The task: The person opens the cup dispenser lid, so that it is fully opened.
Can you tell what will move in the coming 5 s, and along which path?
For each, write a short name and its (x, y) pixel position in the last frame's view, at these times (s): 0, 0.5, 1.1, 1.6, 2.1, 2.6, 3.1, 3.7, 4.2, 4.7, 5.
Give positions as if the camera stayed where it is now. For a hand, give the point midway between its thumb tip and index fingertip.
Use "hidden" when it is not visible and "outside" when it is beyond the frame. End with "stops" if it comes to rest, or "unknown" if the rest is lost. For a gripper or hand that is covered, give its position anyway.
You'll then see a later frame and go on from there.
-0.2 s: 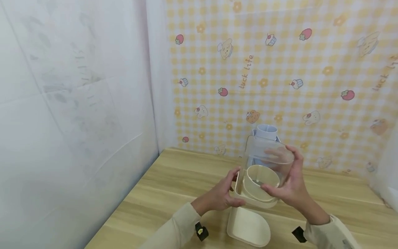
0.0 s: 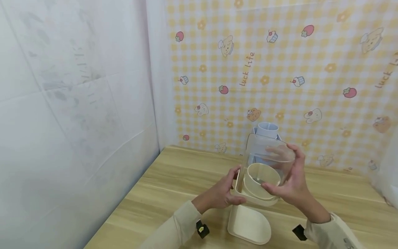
right hand: (273, 165) (275, 167) (274, 169) (272, 163) (275, 167) (277, 170) (275, 170) (275, 162) (277, 162) (274, 164) (282, 168)

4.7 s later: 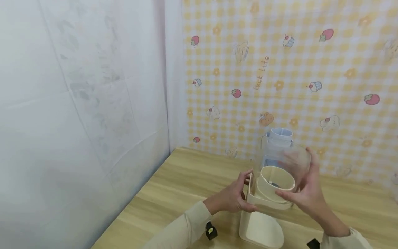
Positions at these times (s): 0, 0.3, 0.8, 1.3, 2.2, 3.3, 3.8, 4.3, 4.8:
right hand: (288, 169) (296, 174) (292, 172) (289, 173) (289, 172) (292, 173) (289, 168) stops

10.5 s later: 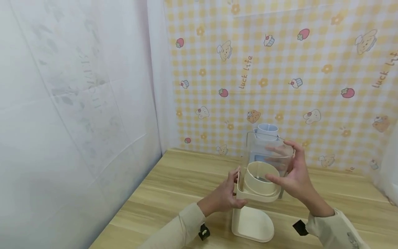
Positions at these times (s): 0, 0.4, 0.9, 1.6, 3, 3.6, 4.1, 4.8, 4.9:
clear plastic dispenser lid: (269, 160) (272, 161) (272, 158) (283, 156) (314, 176) (300, 200) (278, 205) (260, 210) (260, 210)
cream cup dispenser base: (256, 201) (257, 203) (257, 201) (256, 200) (244, 197) (238, 195) (237, 192) (237, 187) (237, 188)
left hand: (244, 186) (244, 187) (244, 186) (243, 185) (228, 181) (220, 174) (221, 170) (229, 170) (230, 171)
right hand: (273, 159) (276, 163) (279, 154) (301, 150) (338, 170) (319, 190) (292, 200) (273, 207) (273, 209)

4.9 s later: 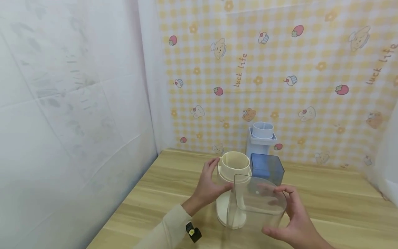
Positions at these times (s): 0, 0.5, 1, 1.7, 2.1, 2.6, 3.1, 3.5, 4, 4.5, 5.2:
clear plastic dispenser lid: (256, 212) (257, 214) (254, 214) (250, 217) (247, 217) (245, 215) (245, 211) (242, 209) (239, 206) (238, 203) (238, 200)
cream cup dispenser base: (233, 189) (233, 187) (234, 187) (235, 182) (233, 178) (231, 172) (229, 166) (228, 162) (227, 158) (227, 155) (226, 151)
left hand: (226, 171) (226, 172) (226, 172) (227, 168) (226, 164) (223, 159) (221, 152) (220, 148) (219, 145) (218, 142) (218, 137)
right hand: (269, 210) (269, 211) (265, 209) (259, 208) (256, 208) (249, 205) (248, 204) (245, 202) (244, 200) (243, 199) (241, 195)

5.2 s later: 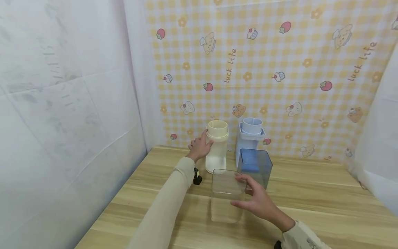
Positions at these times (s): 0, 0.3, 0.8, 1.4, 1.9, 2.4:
clear plastic dispenser lid: (228, 196) (228, 195) (227, 191) (224, 186) (222, 181) (219, 175)
right hand: (232, 191) (231, 189) (229, 187) (227, 184) (225, 179) (221, 171)

